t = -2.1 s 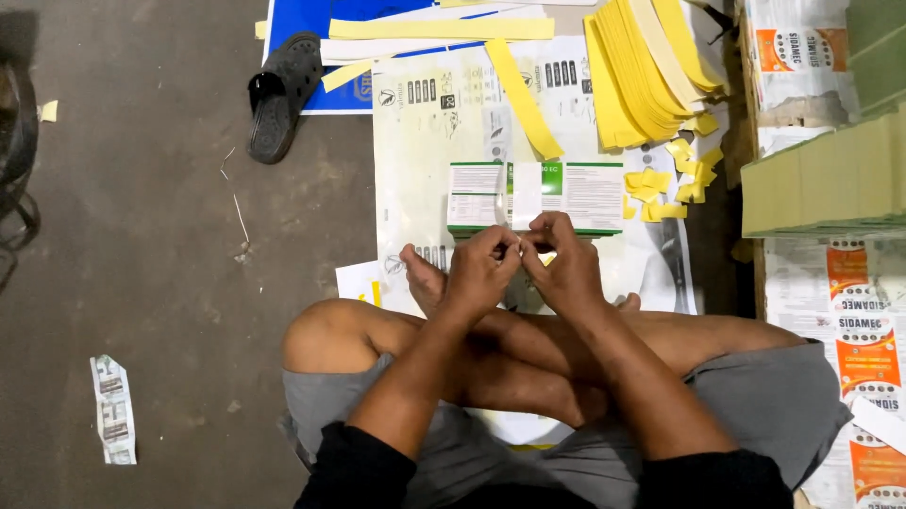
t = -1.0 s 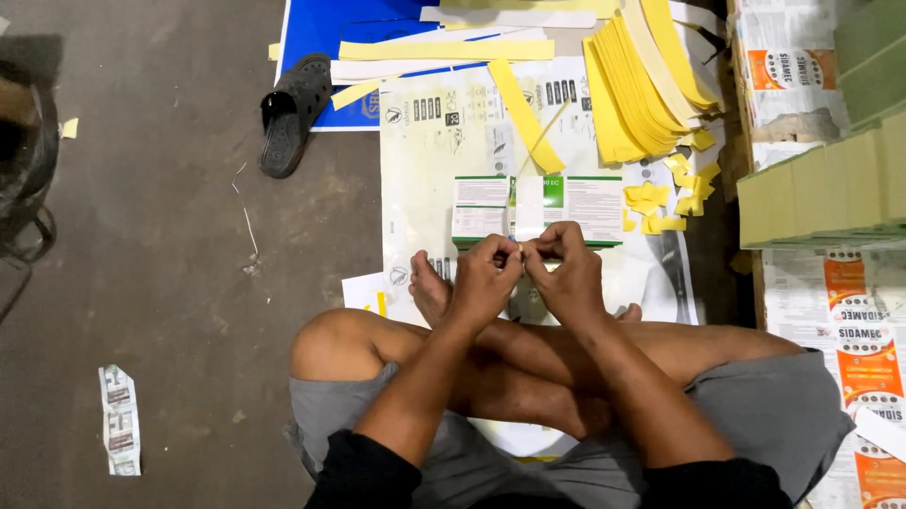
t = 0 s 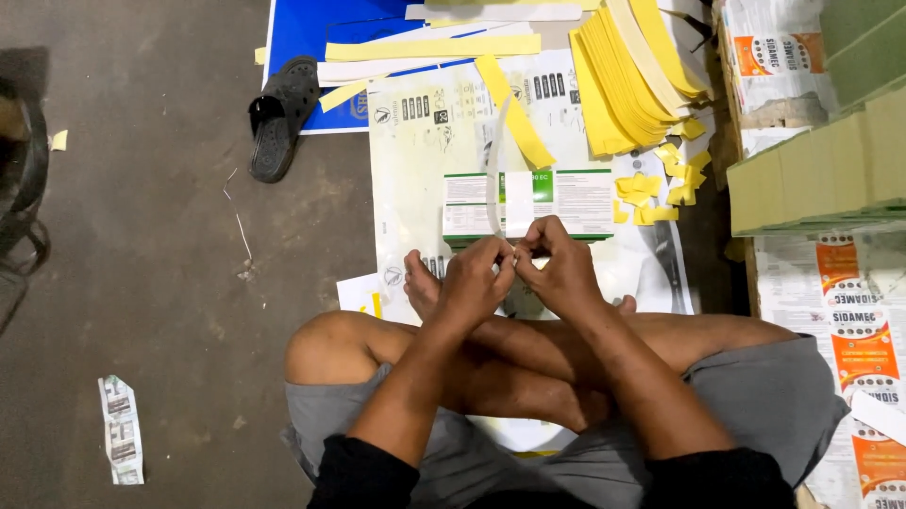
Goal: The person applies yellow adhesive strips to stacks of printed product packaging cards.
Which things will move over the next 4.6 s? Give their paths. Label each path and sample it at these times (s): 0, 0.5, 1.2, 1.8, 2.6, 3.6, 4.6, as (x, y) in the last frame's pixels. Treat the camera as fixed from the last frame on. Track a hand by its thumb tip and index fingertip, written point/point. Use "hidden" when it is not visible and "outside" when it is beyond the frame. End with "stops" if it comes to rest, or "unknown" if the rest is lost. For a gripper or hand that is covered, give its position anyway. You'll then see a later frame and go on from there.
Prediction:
yellow and white adhesive strip: (493, 167) (529, 152) (521, 156) (475, 186) (498, 190) (622, 168) (622, 168)
small yellow backing paper scrap: hidden hidden hidden (539, 237) (616, 246) stops
left hand: (510, 258)/(504, 253) (510, 254)/(507, 247) (507, 252)/(510, 246) (501, 237)/(504, 248) (511, 252)/(510, 264) (477, 231)/(481, 278) (465, 221)/(471, 262)
right hand: (516, 250)/(531, 240) (518, 249)/(537, 239) (519, 243)/(521, 237) (554, 228)/(552, 225) (542, 245)/(523, 220) (630, 238)/(644, 197) outside

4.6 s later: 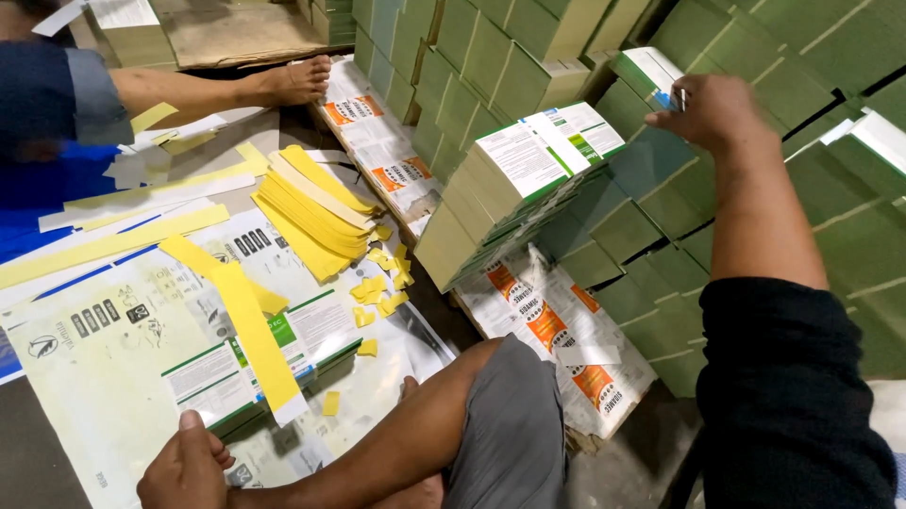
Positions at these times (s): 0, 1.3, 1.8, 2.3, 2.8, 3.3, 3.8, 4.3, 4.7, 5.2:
bundle of green and white printed cards: (672, 92) outside (504, 146) (204, 424) (231, 402) (255, 352) (239, 362) (252, 351) stops
left hand: (193, 416)/(224, 452) (199, 413)/(226, 442) (270, 394)/(293, 381) (138, 482)/(184, 441) (124, 462)/(164, 401) (191, 406)/(178, 393) (205, 403)/(116, 383) (192, 401)/(138, 378) (193, 404)/(144, 386) (180, 415)/(136, 394)
right hand: (649, 121)/(678, 91) outside unknown

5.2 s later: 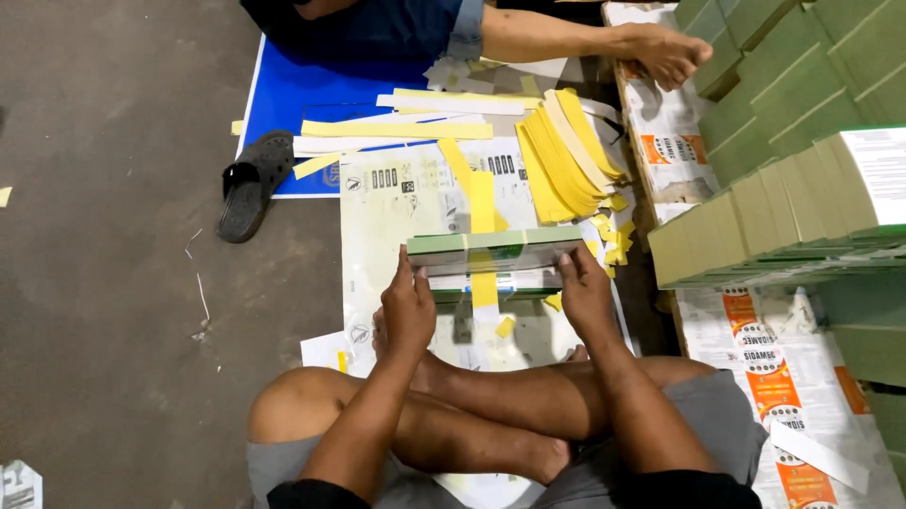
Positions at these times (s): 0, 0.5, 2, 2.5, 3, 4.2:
yellow and white adhesive strip: (483, 226) (483, 226) (483, 226) (483, 226) (483, 226) (474, 247)
bundle of green and white printed cards: (494, 250) (496, 254) (486, 258) (485, 260) (487, 259) (477, 258)
left hand: (420, 275)/(402, 245) (410, 273)/(403, 252) (412, 265)/(410, 268) (415, 266)/(411, 271) (473, 295)/(469, 276) (473, 291)/(466, 276)
right hand: (562, 257)/(558, 244) (567, 261)/(570, 259) (560, 257)/(561, 253) (557, 262)/(560, 257) (559, 262)/(564, 257) (492, 281)/(486, 266)

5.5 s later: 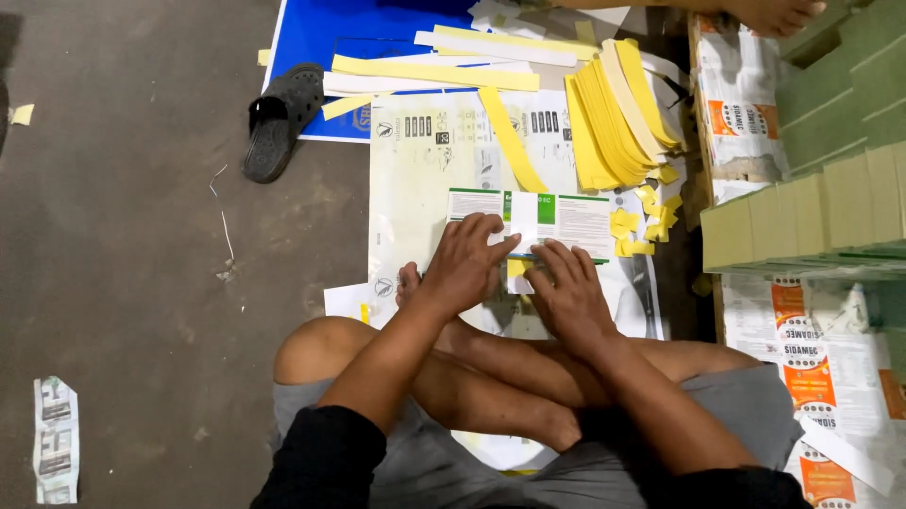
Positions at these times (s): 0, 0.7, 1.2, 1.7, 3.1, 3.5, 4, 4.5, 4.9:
yellow and white adhesive strip: hidden hidden hidden (583, 122) (532, 163) (559, 195) (550, 188) (554, 196) (558, 181)
left hand: (490, 264)/(518, 237) (485, 267)/(514, 224) (484, 268)/(509, 223) (496, 272)/(514, 240) (510, 234)/(509, 242) (523, 270)/(521, 275) (515, 265)/(507, 276) (524, 267)/(520, 272) (524, 273)/(524, 274)
right hand: (534, 300)/(533, 272) (524, 246)/(535, 246) (519, 250)/(551, 196) (571, 172)/(575, 162) (571, 222)/(559, 205) (536, 268)/(550, 246) (534, 260)/(550, 253) (532, 273)/(544, 259) (530, 275)/(544, 247)

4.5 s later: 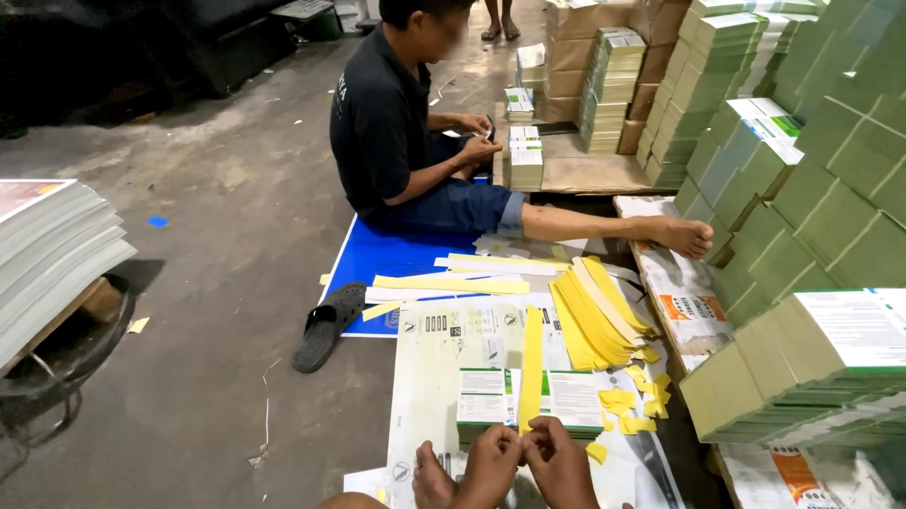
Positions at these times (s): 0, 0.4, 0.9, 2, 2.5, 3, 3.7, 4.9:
yellow and white adhesive strip: (531, 369) (530, 356) (490, 368) (503, 363) (526, 357) (512, 359) (478, 377) (512, 383)

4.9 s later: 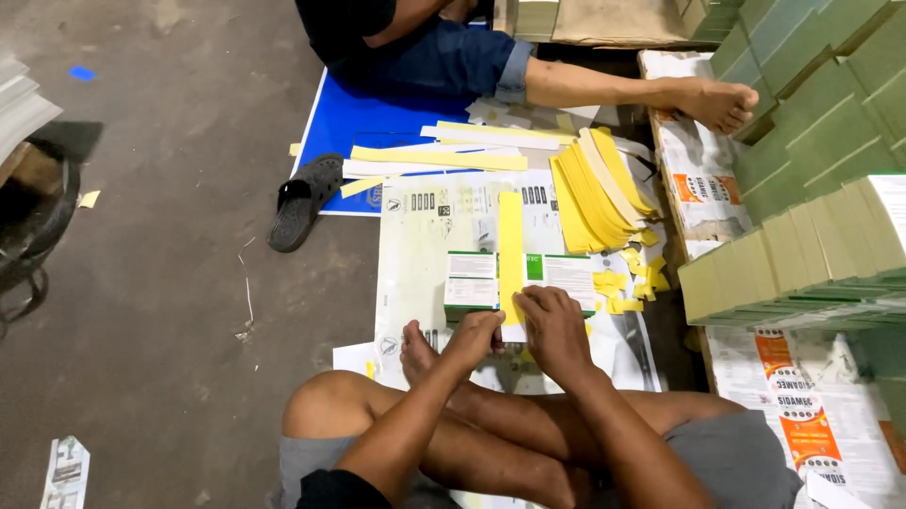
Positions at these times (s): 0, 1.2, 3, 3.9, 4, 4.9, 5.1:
yellow and white adhesive strip: (511, 263) (543, 248) stops
bundle of green and white printed cards: hidden outside hidden (587, 317) (572, 300) (562, 267) (558, 275)
left hand: (500, 313)/(500, 335) (452, 305)/(453, 334) unknown
right hand: (530, 319)/(518, 296) outside unknown

